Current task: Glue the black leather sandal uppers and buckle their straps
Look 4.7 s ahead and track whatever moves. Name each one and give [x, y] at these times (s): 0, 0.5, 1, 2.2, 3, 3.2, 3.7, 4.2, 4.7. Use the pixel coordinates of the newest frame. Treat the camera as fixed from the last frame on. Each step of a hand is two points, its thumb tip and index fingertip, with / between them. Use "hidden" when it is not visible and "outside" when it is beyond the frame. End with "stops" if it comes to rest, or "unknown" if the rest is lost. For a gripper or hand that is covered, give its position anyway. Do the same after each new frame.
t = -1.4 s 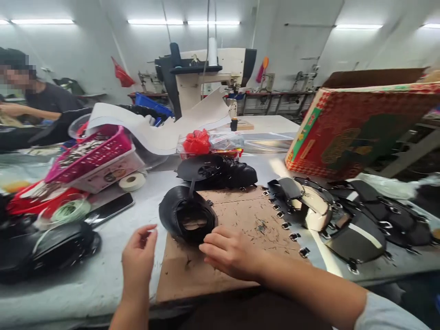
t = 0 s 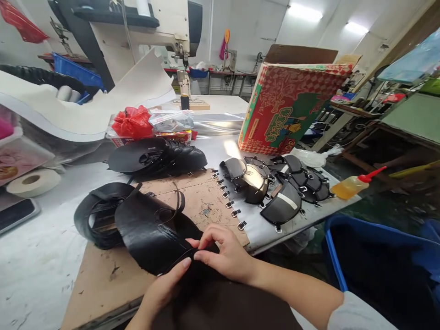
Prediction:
black leather sandal upper: [153, 234] [151, 234] [159, 232] [163, 232] [163, 238] stops
small metal buckle with black tab: [242, 225] [242, 225] [242, 225] [229, 235] [205, 239] [214, 231] [211, 236] [201, 242] [201, 244]
left hand: [188, 255]/[194, 240] [193, 255]/[193, 248] [193, 261]/[194, 259] [192, 258]/[189, 251] [188, 267]/[187, 259] stops
right hand: [194, 256]/[201, 253] [197, 254]/[204, 256] [195, 262]/[204, 264] [228, 229]/[225, 230] [201, 234]/[201, 232] [209, 225]/[211, 227] [207, 244]/[209, 234] [199, 246]/[195, 239] [197, 246]/[194, 242]

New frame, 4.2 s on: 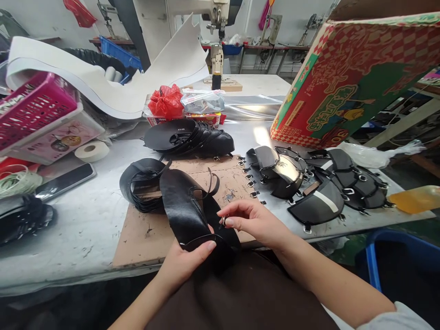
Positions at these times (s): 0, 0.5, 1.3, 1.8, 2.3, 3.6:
small metal buckle with black tab: [223, 221] [222, 222] [218, 226] [217, 227] [217, 226] [209, 215]
left hand: [213, 240]/[212, 233] [213, 239]/[212, 233] [213, 238]/[211, 233] [213, 237]/[211, 232] [212, 234]/[212, 226] [205, 224]/[198, 208]
right hand: [224, 223]/[219, 216] [221, 223]/[218, 219] [217, 226]/[215, 223] [216, 226]/[215, 222] [218, 240]/[214, 210] [215, 230]/[219, 219]

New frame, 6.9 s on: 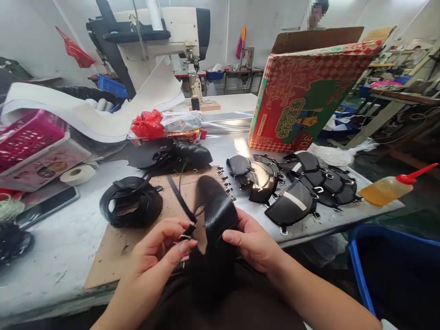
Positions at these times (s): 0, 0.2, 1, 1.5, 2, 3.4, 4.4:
black leather sandal upper: [214, 225] [210, 240] [178, 249] [189, 223] [179, 226] [165, 240] [179, 237]
small metal buckle with black tab: [187, 235] [190, 261] [166, 264] [190, 244] [188, 249] [146, 276] [174, 269]
left hand: [191, 241]/[192, 243] [187, 266]/[189, 269] [171, 267]/[169, 270] [195, 249]/[191, 253] [193, 254]/[190, 256] [151, 278]/[145, 273] [179, 266]/[170, 258]
right hand: [223, 236]/[215, 217] [213, 240]/[211, 221] [183, 248]/[191, 229] [209, 252]/[210, 264] [203, 257]/[210, 265] [177, 267]/[165, 243] [182, 278]/[178, 248]

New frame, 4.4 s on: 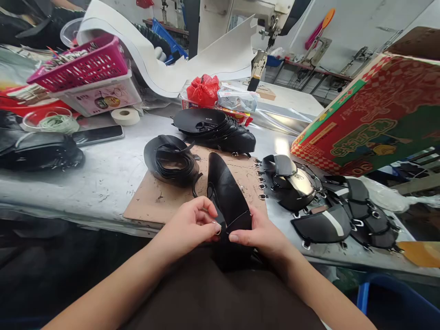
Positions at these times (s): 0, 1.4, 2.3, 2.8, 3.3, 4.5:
black leather sandal upper: [228, 204] [228, 199] [230, 200] [231, 199] [213, 195] [221, 194]
small metal buckle with black tab: [217, 228] [215, 224] [222, 223] [223, 217] [202, 216] hidden
left hand: [223, 228]/[214, 218] [227, 234]/[208, 219] [230, 215]/[219, 221] [225, 223]/[216, 217] [184, 236]/[192, 234] [194, 229]/[189, 223]
right hand: [231, 239]/[222, 213] [226, 232]/[221, 213] [230, 230]/[225, 224] [230, 220]/[224, 214] [206, 235]/[205, 213] [208, 246]/[205, 238]

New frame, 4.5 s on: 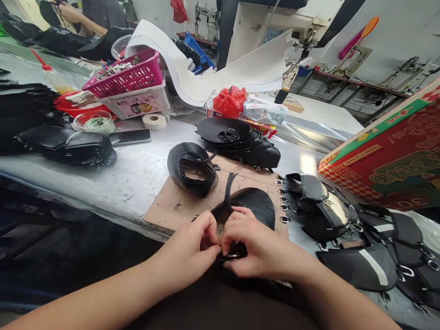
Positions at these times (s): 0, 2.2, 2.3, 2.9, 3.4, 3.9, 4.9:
black leather sandal upper: [246, 213] [138, 161] stops
black leather sandal upper: [192, 168] [198, 169] [206, 183] [233, 198] [234, 199] [228, 194] [234, 197]
small metal buckle with black tab: [285, 219] [285, 219] [285, 219] [285, 219] [285, 219] [285, 219] [272, 217]
right hand: [229, 269]/[227, 260] [212, 211]/[214, 213] [222, 230]/[222, 228] [257, 232]/[260, 229] [261, 231]/[263, 238] [265, 231]/[266, 237] [277, 213]/[273, 212]

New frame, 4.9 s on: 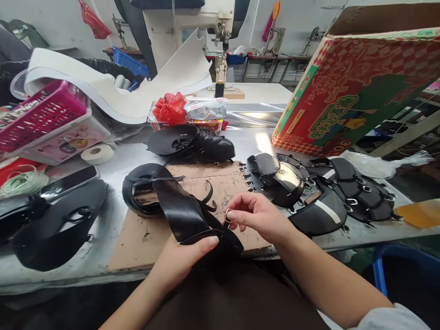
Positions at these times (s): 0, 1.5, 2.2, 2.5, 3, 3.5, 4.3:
small metal buckle with black tab: [228, 217] [220, 224] [213, 219] [207, 220] [207, 217] [206, 223] [204, 219]
left hand: [216, 236]/[213, 226] [218, 236]/[214, 220] [208, 228]/[204, 215] [204, 225]/[202, 217] [203, 224]/[203, 211] [206, 229]/[210, 222] [207, 225]/[203, 212]
right hand: [225, 215]/[226, 213] [221, 237]/[216, 210] [215, 235]/[218, 209] [212, 232]/[212, 225] [212, 230]/[216, 227] [210, 237]/[218, 237] [225, 236]/[226, 226]

